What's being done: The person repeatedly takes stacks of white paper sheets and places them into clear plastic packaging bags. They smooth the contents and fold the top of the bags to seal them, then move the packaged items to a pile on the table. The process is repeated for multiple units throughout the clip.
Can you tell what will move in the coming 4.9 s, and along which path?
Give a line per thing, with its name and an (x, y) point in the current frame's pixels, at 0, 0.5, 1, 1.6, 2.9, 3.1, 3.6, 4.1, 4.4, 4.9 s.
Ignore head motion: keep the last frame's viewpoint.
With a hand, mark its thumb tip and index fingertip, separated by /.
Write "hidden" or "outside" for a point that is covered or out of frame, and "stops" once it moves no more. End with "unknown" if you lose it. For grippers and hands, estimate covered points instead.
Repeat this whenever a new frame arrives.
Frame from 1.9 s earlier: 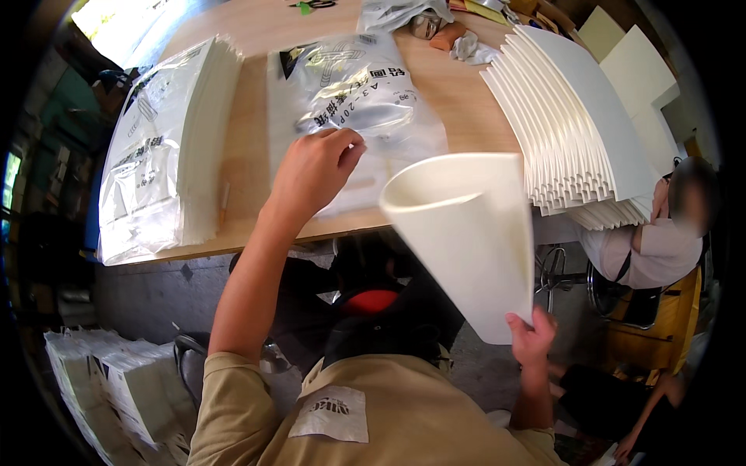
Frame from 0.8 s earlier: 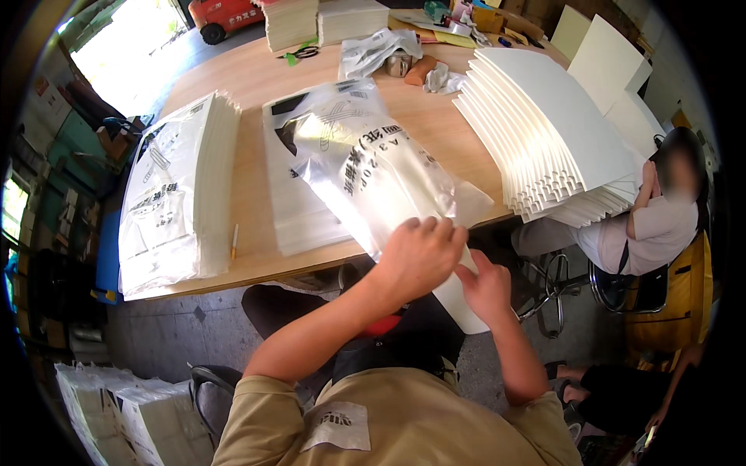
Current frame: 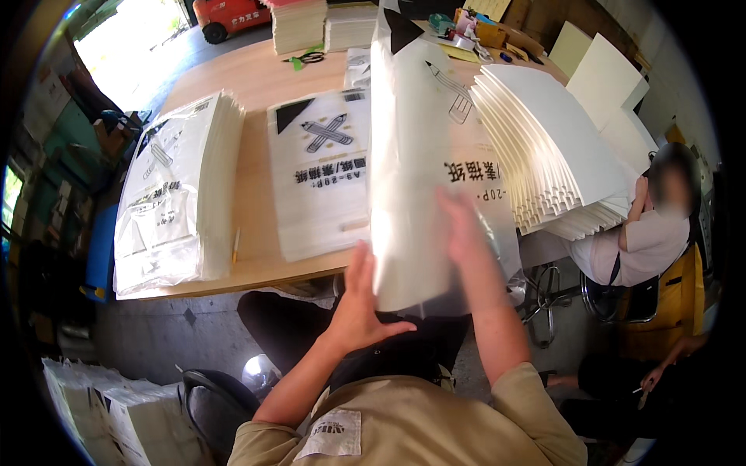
stack of white paper sheets: (417, 175) (426, 171) (404, 170) (411, 175) (385, 187) (383, 190) (387, 188) (409, 179) (410, 184) (400, 188)
clear printed plastic bag: (434, 175) (436, 171) (408, 167) (414, 173) (385, 184) (384, 187) (387, 185) (411, 187) (412, 194) (402, 201)
left hand: (414, 327)/(381, 255) (367, 272)/(371, 255) (370, 243)/(359, 216) (382, 258)/(379, 234) (346, 270)/(344, 258) (342, 273)/(323, 241) (347, 274)/(338, 238) (364, 279)/(371, 253) (374, 290)/(381, 270) (491, 302)/(493, 275)
right hand: (440, 192)/(444, 189) (434, 173)/(436, 165) (401, 154)/(410, 155) (411, 164)/(419, 154) (412, 283)/(416, 284) (408, 283)/(402, 281) (396, 254)/(387, 256) (412, 242)/(413, 234) (419, 237)/(418, 229) (399, 232)/(389, 229)

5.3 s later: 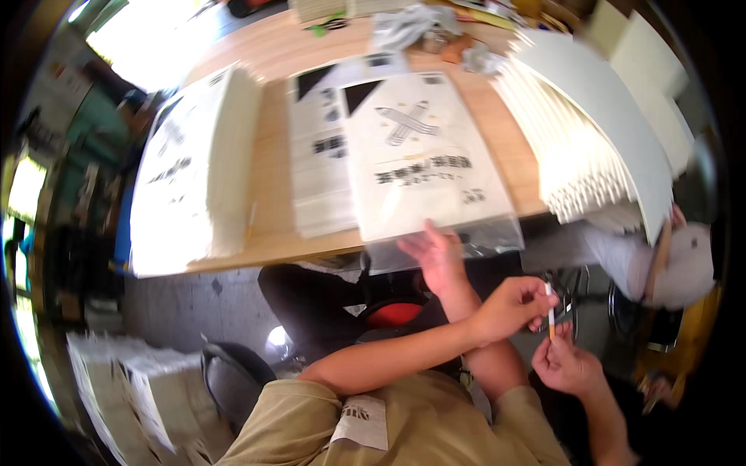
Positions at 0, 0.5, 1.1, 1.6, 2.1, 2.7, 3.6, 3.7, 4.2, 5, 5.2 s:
stack of white paper sheets: (420, 154) (411, 149) (441, 162) (413, 154) (422, 116) (151, 132) (176, 157) (178, 140) stops
clear printed plastic bag: (424, 167) (418, 165) (446, 175) (415, 165) (424, 134) (150, 145) (174, 165) (177, 145) stops
cigarette: (550, 310) (265, 216) (260, 219) stops
stack of white paper sheets: (606, 116) (606, 116) (606, 116) (606, 116) (606, 116) (606, 116) (606, 116) (606, 116) (600, 118) (617, 144) (619, 164)
left hand: (551, 299)/(548, 305) (266, 225)/(262, 216) (274, 210)/(265, 195) (352, 199)/(339, 188) (360, 193)/(346, 163) (123, 198)/(120, 185) (121, 222)/(113, 216) (117, 235)/(106, 222) (344, 262)/(353, 246) (380, 202)/(388, 184) (376, 86)/(388, 77)
right hand: (427, 221)/(426, 226) (423, 221)/(417, 217) (406, 253)/(398, 254) (482, 190)/(493, 194) (489, 180)/(489, 182) (201, 122)/(213, 118) (263, 210)/(268, 190) (431, 236)/(416, 229) (658, 219)/(641, 219) (652, 226)/(649, 207) (646, 260)/(642, 238)

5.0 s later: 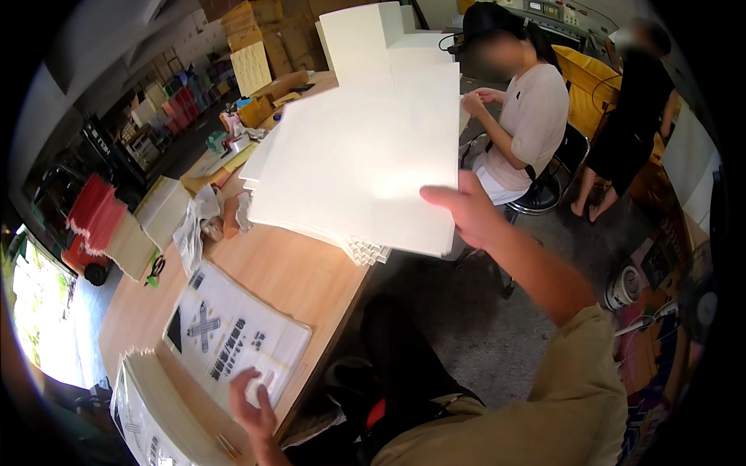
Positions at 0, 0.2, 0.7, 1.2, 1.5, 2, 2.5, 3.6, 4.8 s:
stack of white paper sheets: (361, 163) (364, 186) (355, 315) (342, 300) (209, 309) (242, 331) (235, 325) (217, 316) (375, 167)
left hand: (257, 387)/(249, 375) (189, 330)/(194, 312) (302, 347)/(318, 339) (276, 378)/(269, 360) (178, 382)/(159, 374) (193, 393)/(177, 389) (185, 388)/(170, 382) (168, 376)/(153, 365) (178, 341)/(193, 334)
right hand: (422, 195)/(410, 182) (420, 247)/(403, 235) (414, 368)/(393, 364) (449, 359)/(432, 353) (322, 306)/(334, 296) (307, 301)/(300, 290) (289, 291)/(282, 280) (291, 307)/(288, 299) (437, 178)/(430, 173)

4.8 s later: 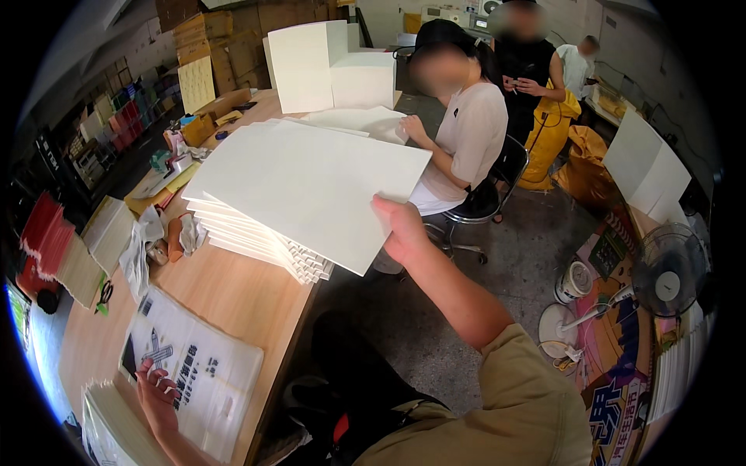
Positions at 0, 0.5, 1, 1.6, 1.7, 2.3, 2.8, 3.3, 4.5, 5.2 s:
stack of white paper sheets: (315, 186) (306, 189) (299, 186) (288, 182) stops
clear printed plastic bag: (192, 373) (192, 373) (192, 373) (192, 373) (192, 373) (192, 373) (192, 377) (201, 380) (218, 392) (220, 392)
left hand: (135, 370)/(149, 362) (152, 378)/(163, 370) (162, 382)/(172, 375) (201, 412)/(192, 401) (218, 423)/(200, 411) (251, 411)/(218, 399) (230, 411)/(226, 410) (253, 409)/(247, 410) (259, 395)/(242, 399) (250, 393)/(246, 394)
right hand: (375, 195)/(368, 191) (362, 197)/(352, 198) (351, 203)/(341, 208) (371, 233)/(347, 260) (369, 256)/(348, 281) (263, 391)/(247, 368) (261, 397)/(244, 378) (252, 392)/(257, 398) (282, 404)/(270, 401) (277, 395)/(260, 388)

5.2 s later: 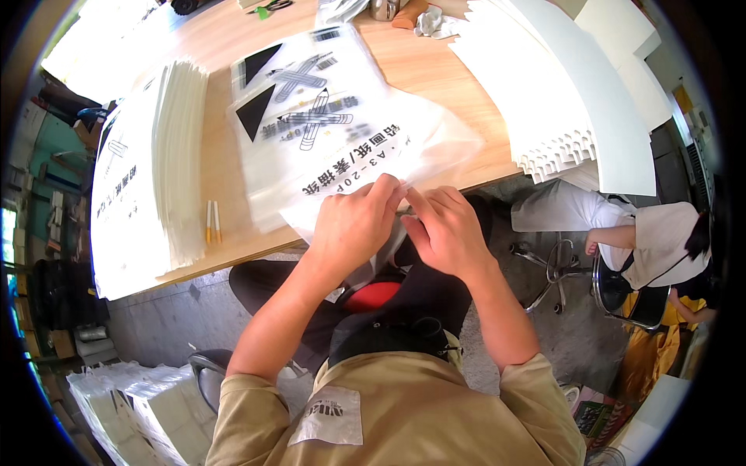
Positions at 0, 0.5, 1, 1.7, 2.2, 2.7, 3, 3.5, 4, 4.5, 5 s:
stack of white paper sheets: (594, 84) (594, 84) (594, 84) (594, 84) (594, 84) (594, 84) (594, 84) (599, 103) (606, 113) (612, 172) (495, 152)
clear printed plastic bag: (350, 163) (353, 176) (381, 166) (417, 159) (383, 125) (354, 109) (367, 115) (365, 115) (354, 123) (304, 122) (304, 122)
left hand: (395, 195)/(389, 193) (423, 223)/(424, 217) (442, 235)/(453, 226) (434, 272)/(440, 269) (400, 242)/(410, 237) (379, 191)/(384, 188) (350, 171)/(352, 168) (372, 217)/(374, 172) (416, 234)/(425, 205) (547, 159)/(542, 142) (398, 186)/(389, 150)
right hand: (413, 223)/(409, 200) (398, 233)/(383, 203) (378, 116)/(375, 91) (339, 67)/(356, 61) (317, 76)/(329, 58) (308, 106)/(310, 95) (373, 235)/(360, 228) (625, 178)/(601, 170) (640, 192)/(631, 192) (615, 285)/(618, 260) (568, 302)/(548, 272)

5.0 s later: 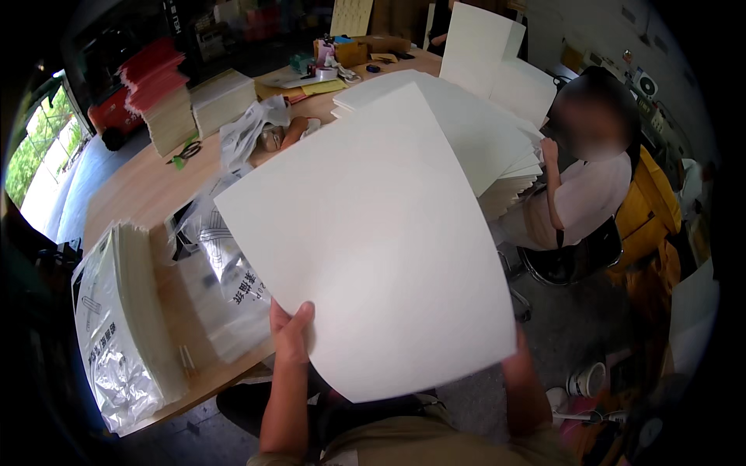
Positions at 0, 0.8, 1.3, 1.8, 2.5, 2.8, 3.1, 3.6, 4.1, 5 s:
stack of white paper sheets: (379, 245) (381, 259) (353, 276) (341, 271) (359, 301) (394, 283) (364, 281) (353, 289) (357, 286) (340, 285)
left hand: (309, 304)/(295, 278) (346, 390)/(348, 330) (375, 354)/(310, 293) (369, 353)/(325, 294) (385, 376)/(333, 311) (397, 366)/(328, 302) (376, 352)/(327, 297) (373, 356)/(325, 306) (376, 362)/(324, 301) (376, 347)/(326, 307)
right hand: (510, 321)/(480, 308) (413, 350)/(408, 324) (373, 387)/(369, 333) (391, 352)/(374, 298) (373, 311)/(364, 290) (386, 334)/(374, 306) (394, 348)/(379, 316) (398, 360)/(380, 320) (400, 355)/(374, 305) (397, 330)/(395, 307)

